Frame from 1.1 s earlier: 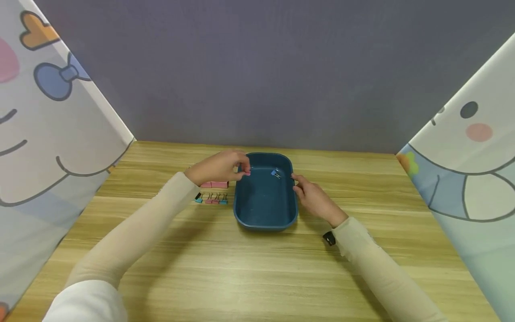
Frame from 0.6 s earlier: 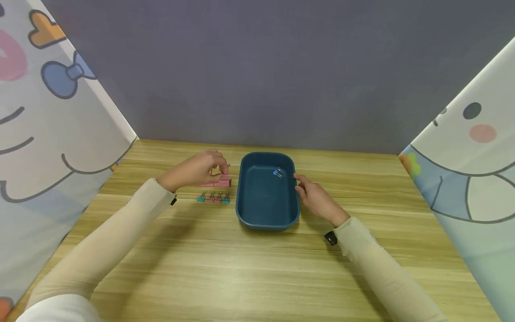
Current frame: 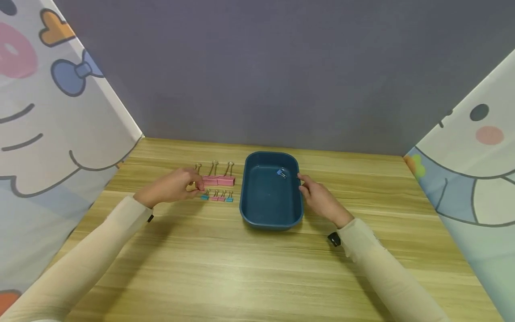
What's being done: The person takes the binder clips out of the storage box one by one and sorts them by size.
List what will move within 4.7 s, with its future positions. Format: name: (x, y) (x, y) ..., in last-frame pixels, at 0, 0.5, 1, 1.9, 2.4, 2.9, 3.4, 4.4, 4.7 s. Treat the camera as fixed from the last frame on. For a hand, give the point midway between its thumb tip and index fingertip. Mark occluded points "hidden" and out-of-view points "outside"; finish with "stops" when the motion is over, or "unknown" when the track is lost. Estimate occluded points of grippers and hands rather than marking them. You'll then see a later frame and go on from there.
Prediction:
left hand: (197, 195) (191, 202) (190, 201) (217, 185) (243, 178) (263, 171) (272, 171) stops

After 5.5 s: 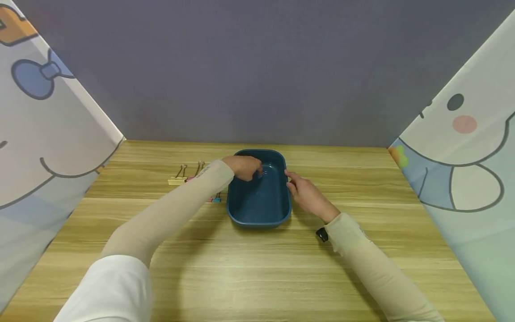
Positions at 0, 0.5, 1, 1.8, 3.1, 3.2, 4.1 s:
small blue binder clip: (260, 174) (256, 180) (257, 180) (258, 180) (189, 185) (185, 187) (168, 201)
left hand: (255, 177) (253, 182) (252, 184) (255, 182) (182, 187) (177, 190) (161, 205)

